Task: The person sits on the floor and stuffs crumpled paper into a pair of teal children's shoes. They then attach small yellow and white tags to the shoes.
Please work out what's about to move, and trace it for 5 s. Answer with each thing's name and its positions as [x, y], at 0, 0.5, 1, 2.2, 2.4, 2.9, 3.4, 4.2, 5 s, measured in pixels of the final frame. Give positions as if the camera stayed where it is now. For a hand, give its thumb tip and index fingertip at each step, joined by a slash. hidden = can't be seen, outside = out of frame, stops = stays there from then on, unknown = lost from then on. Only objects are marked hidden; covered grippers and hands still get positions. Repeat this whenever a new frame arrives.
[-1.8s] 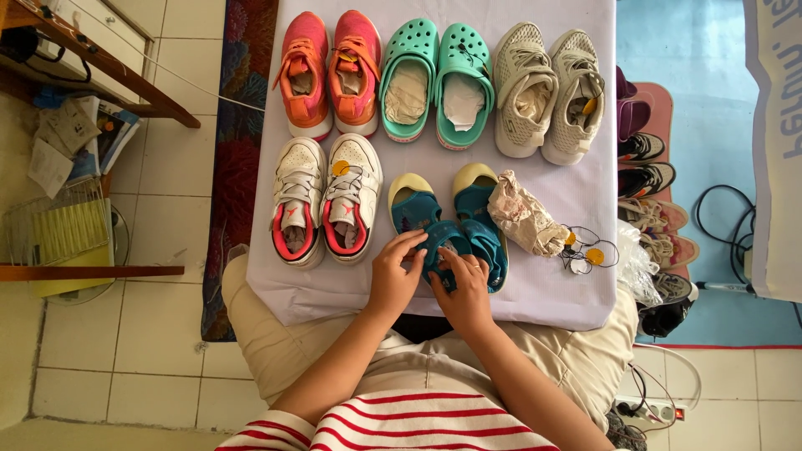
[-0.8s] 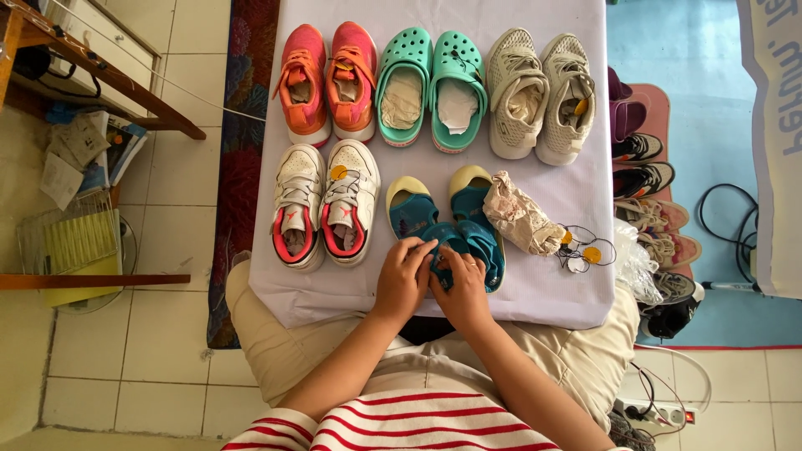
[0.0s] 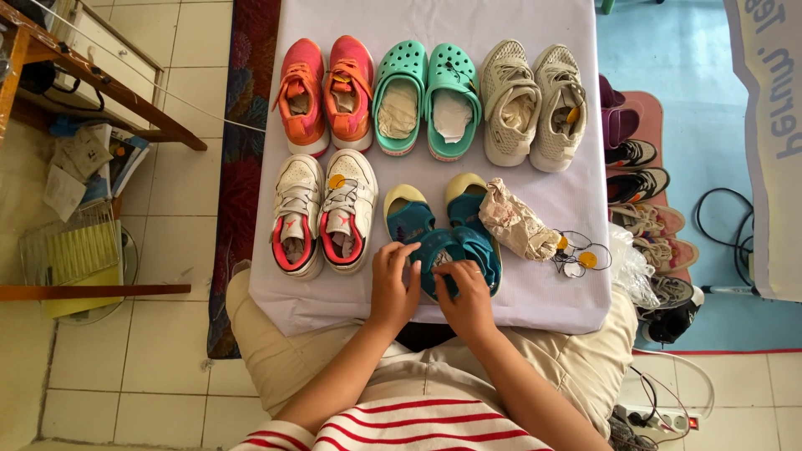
teal child's sandal with yellow toe: [421, 239] [418, 239] [417, 239] [402, 225] stops
teal child's sandal with yellow toe: [474, 232] [474, 232] [474, 232] [467, 232] [451, 234] stops
crumpled beige paper wad: [516, 223] [516, 223] [516, 223] [516, 223] [516, 223] [516, 223] [502, 217] [445, 295] [444, 280]
left hand: [416, 260]/[420, 244] [448, 293]/[393, 243] [444, 289]/[385, 241] [461, 297]/[474, 282] [460, 298]/[469, 278] [460, 298]/[469, 276] [461, 300]/[469, 278] [456, 317]/[456, 260] [459, 275]/[447, 273]
right hand: [439, 277]/[437, 274] [455, 268]/[456, 260] [441, 277]/[452, 259] [475, 269]/[481, 249] [467, 270]/[470, 256] [498, 256]/[527, 221] [509, 257]/[525, 214] [467, 326]/[455, 309] [435, 305]/[454, 256]

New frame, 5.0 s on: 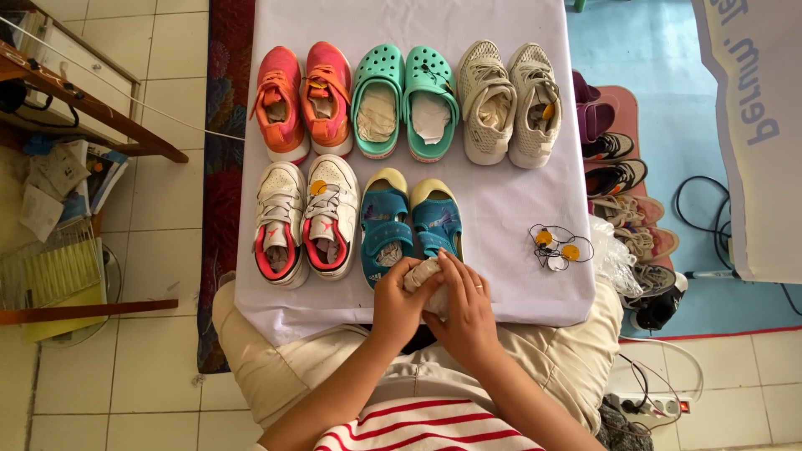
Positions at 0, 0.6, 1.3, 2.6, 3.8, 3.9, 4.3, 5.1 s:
crumpled beige paper wad: [427, 282] [481, 266] [475, 257] [460, 259] [488, 250] [495, 249] [465, 246] [497, 233]
left hand: [446, 275]/[433, 273] [436, 268]/[425, 245] [448, 263]/[437, 246] [435, 238]/[427, 246] [387, 224]/[390, 222] [389, 228]/[397, 226] [424, 250]/[410, 226] [419, 267]/[426, 251]
right hand: [423, 306]/[439, 257] [466, 282]/[501, 250] [465, 279]/[495, 243] [456, 282]/[477, 245] [474, 258]/[489, 237] [478, 245]/[490, 234] [440, 269]/[479, 234] [489, 255]/[517, 220]

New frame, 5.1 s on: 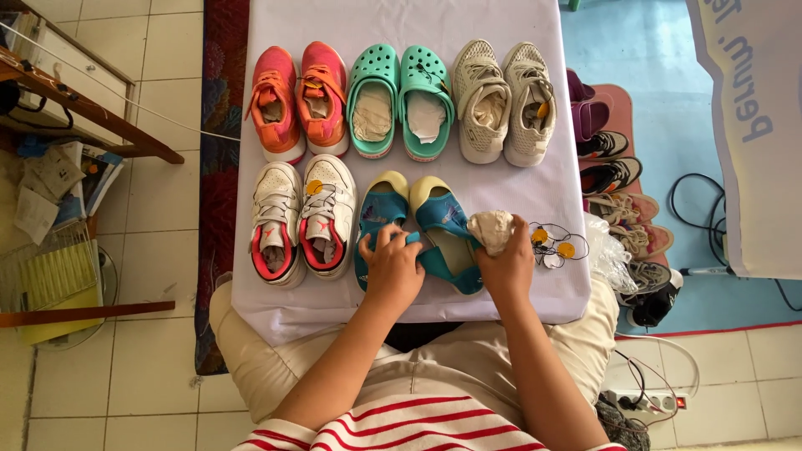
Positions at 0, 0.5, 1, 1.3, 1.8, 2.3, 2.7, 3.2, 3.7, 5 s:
teal child's sandal with yellow toe: [445, 234] [444, 234] [447, 234] [455, 235] [457, 237] [454, 235] [456, 234] [462, 233] [461, 237] [461, 240]
crumpled beige paper wad: [491, 231] [486, 239] [502, 254] [498, 263] [471, 267] [480, 251] [476, 251] [481, 251] [486, 261] [476, 255]
left hand: [415, 265]/[422, 249] [421, 239]/[421, 225] [437, 223]/[435, 225] [449, 233]/[443, 235] [452, 237]/[445, 238] [455, 238]/[452, 236] [455, 233]/[454, 234] [457, 236]/[457, 236] [458, 241]/[456, 237] [452, 247]/[462, 222]
right hand: [484, 252]/[512, 218] [473, 254]/[504, 223] [488, 254]/[517, 239] [481, 271]/[511, 250] [474, 285]/[482, 256] [476, 266]/[494, 248] [468, 258]/[475, 243] [461, 244]/[465, 246] [478, 277]/[487, 246] [477, 263]/[474, 251]

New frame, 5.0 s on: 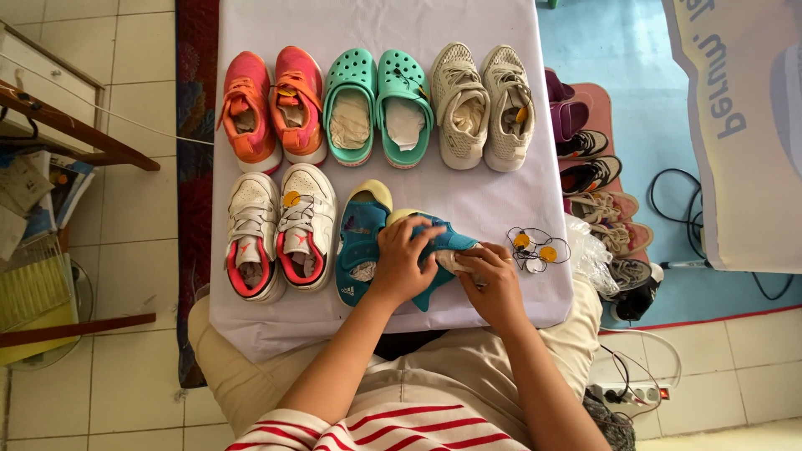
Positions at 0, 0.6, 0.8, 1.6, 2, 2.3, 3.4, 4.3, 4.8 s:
left hand: [433, 256]/[443, 230] [418, 247]/[431, 205] [415, 240]/[431, 205] [424, 257]/[427, 219] [417, 244]/[425, 220] [419, 241]/[426, 220] [456, 297]/[462, 296] [444, 279]/[446, 265] [449, 277]/[454, 271]
right hand: [459, 271]/[456, 259] [450, 282]/[452, 260] [449, 289]/[450, 261] [472, 280]/[469, 259] [467, 278]/[470, 256] [469, 278]/[473, 254] [460, 275]/[470, 259] [464, 295]/[481, 262] [477, 285]/[488, 271]

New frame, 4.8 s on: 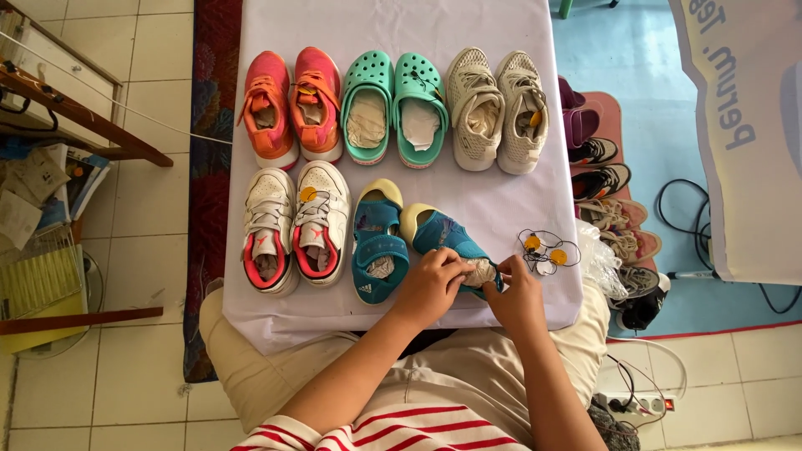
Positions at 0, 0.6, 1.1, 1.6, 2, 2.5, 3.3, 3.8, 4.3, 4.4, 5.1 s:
teal child's sandal with yellow toe: [450, 248] [450, 249] [447, 248] [449, 249] [447, 250] [459, 250] [469, 253] [465, 254] [438, 254] stops
crumpled beige paper wad: [476, 272] [475, 272] [470, 272] [456, 278] [449, 272] [460, 272] [470, 278] [464, 283] [433, 280] [428, 279] [423, 278]
left hand: [463, 277]/[468, 271] [461, 279]/[466, 276] [456, 278]/[458, 276] [443, 274]/[454, 256] [426, 266]/[429, 256] [455, 291]/[436, 302] [464, 288]/[452, 269] [451, 271]/[437, 239] [426, 250]/[424, 244] [420, 249]/[416, 246] [411, 233]/[411, 241]
right hand: [489, 286]/[500, 272] [503, 283]/[503, 282] [472, 289]/[489, 279] [445, 311]/[481, 267] [438, 302]/[478, 260] [450, 296]/[480, 263] [452, 300]/[492, 270] [448, 302]/[485, 271] [422, 308]/[454, 271] [416, 308]/[447, 270] [414, 309]/[433, 270]

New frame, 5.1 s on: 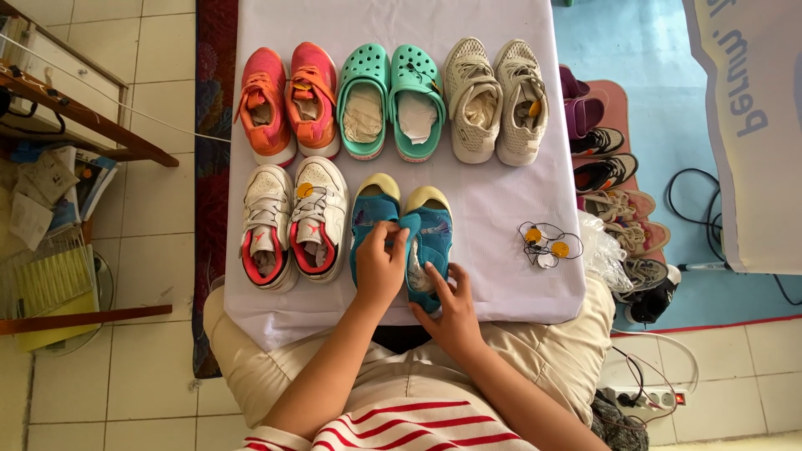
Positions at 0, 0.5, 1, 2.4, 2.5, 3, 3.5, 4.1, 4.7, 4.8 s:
teal child's sandal with yellow toe: [429, 247] [425, 246] [431, 244] [461, 260] [461, 260] [459, 261] [459, 262] [460, 262] stops
crumpled beige paper wad: [419, 272] [422, 280] [433, 278] hidden hidden [436, 266] stops
left hand: [405, 227]/[405, 235] [432, 245]/[429, 242] [463, 298]/[422, 235] [448, 298]/[457, 270] [449, 299]/[457, 271] [448, 295]/[448, 272] [447, 294]/[448, 271] [448, 294]/[446, 271] [446, 275]/[457, 250] [446, 274]/[455, 251]
right hand: [411, 304]/[429, 264] [453, 255]/[454, 231] [448, 242]/[451, 239] [486, 268]/[481, 263] [482, 272]/[476, 268] [468, 287]/[459, 280] [465, 286]/[456, 279] [461, 289]/[454, 281] [448, 298]/[449, 282] [449, 297]/[449, 282]

